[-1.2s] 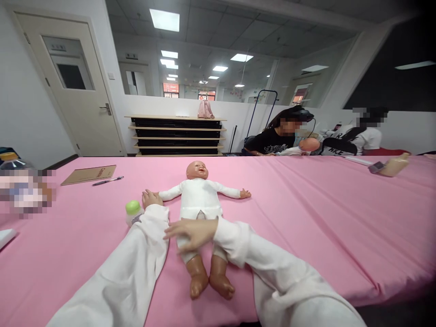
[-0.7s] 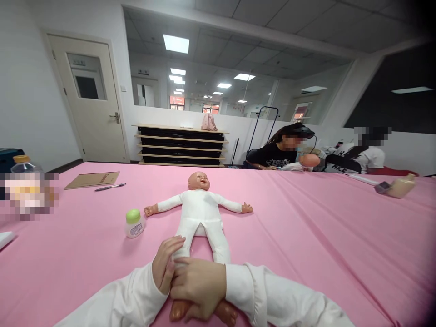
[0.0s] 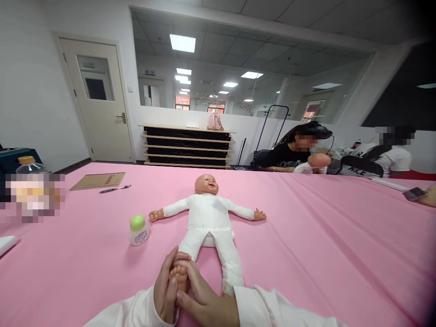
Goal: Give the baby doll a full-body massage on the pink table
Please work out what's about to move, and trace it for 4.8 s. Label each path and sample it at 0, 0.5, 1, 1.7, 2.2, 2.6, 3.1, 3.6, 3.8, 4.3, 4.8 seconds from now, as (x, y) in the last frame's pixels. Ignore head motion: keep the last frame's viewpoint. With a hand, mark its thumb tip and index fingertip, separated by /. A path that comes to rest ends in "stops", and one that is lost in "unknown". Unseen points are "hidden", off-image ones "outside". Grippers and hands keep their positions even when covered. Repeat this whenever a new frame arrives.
left hand: (173, 276)/(177, 248) (176, 266)/(182, 244) (178, 262)/(185, 243) outside/(207, 285) outside/(270, 311) outside/(265, 306) (252, 297)/(266, 301) (241, 267)/(247, 278) (258, 304)/(258, 270) (241, 267)/(252, 273) (255, 288)/(247, 284)
right hand: (177, 292)/(170, 272) (180, 279)/(174, 269) (182, 272)/(178, 270) outside/(217, 290) outside (277, 309)/(276, 292) (261, 302)/(254, 275) (238, 292)/(241, 264) (260, 278)/(248, 267) (243, 289)/(240, 266) (238, 301)/(248, 267)

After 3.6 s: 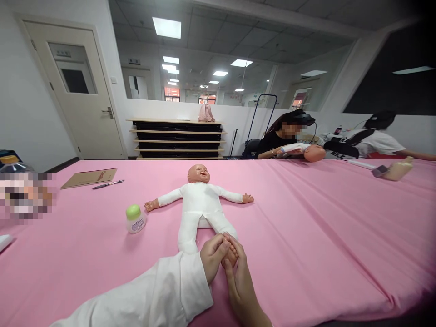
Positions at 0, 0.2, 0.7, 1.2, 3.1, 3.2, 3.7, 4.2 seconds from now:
left hand: (228, 239)/(235, 248) (241, 264)/(243, 240) (228, 238)/(239, 243) (239, 253)/(234, 252) (182, 243)/(188, 229) (182, 244)/(188, 230) (181, 245)/(188, 231) (189, 224)/(192, 227)
right hand: (226, 259)/(229, 238) (244, 245)/(235, 238) (230, 256)/(229, 239) (227, 266)/(235, 239) (221, 187)/(214, 187) (221, 188)/(214, 188) (220, 188)/(215, 187) (231, 189)/(225, 187)

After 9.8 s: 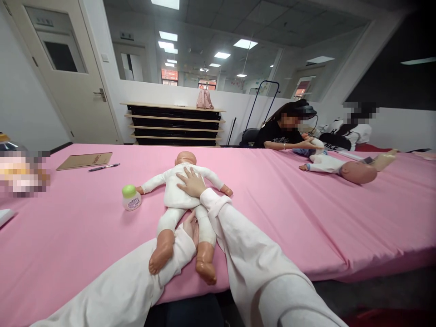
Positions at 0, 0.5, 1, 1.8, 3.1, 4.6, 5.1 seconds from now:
small bottle with green cap: (131, 198) (131, 198) (131, 198) (131, 198) (131, 198) (152, 198) (142, 196)

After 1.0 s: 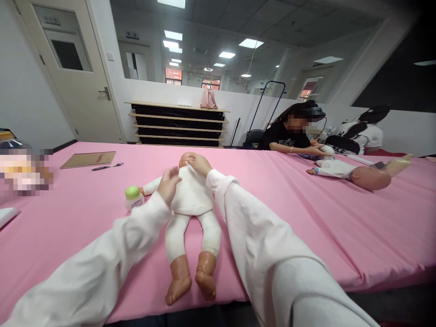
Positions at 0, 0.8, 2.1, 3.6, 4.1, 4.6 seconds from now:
small bottle with green cap: (134, 198) (134, 198) (134, 198) (155, 200) (145, 198) (145, 198)
left hand: (180, 177)/(178, 166) (190, 173)/(187, 169) (186, 181)/(189, 176) (160, 202)/(159, 189) (193, 221)/(195, 194) (221, 210)/(212, 180)

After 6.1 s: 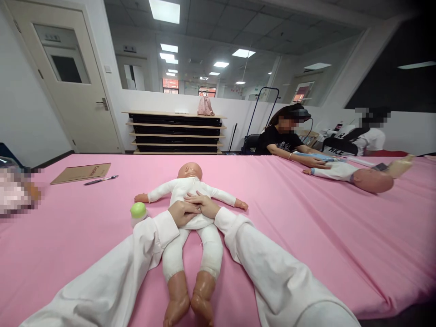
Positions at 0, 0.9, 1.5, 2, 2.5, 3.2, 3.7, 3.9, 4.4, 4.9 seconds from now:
left hand: (198, 214)/(203, 215) (202, 222)/(212, 223) (192, 218)/(195, 205) (202, 224)/(209, 224) (192, 216)/(190, 199) (201, 223)/(211, 217) (192, 223)/(193, 207) (198, 233)/(205, 231) (202, 225)/(210, 216) (171, 194)/(175, 196)
right hand: (191, 208)/(182, 203) (181, 197)/(179, 203) (194, 196)/(195, 184) (180, 197)/(173, 199) (192, 191)/(193, 181) (177, 203)/(171, 209) (191, 203)/(190, 194) (192, 203)/(184, 202) (184, 198)/(179, 188) (210, 199)/(210, 207)

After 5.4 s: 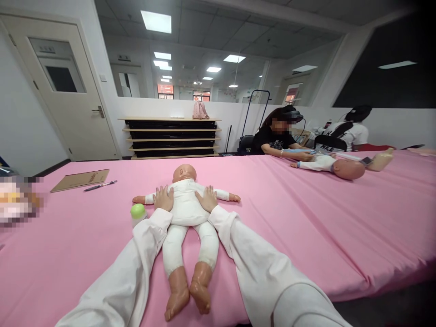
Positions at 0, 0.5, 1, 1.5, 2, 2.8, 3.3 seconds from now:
left hand: (172, 189)/(167, 186) (174, 188)/(172, 179) (184, 246)/(193, 242) (179, 252)/(187, 235) (180, 261)/(191, 247) (187, 204)/(189, 203) (189, 193)/(188, 196)
right hand: (195, 192)/(206, 187) (199, 201)/(201, 189) (207, 243)/(195, 232) (204, 257)/(194, 233) (201, 259)/(189, 246) (197, 201)/(194, 199) (190, 197)/(189, 196)

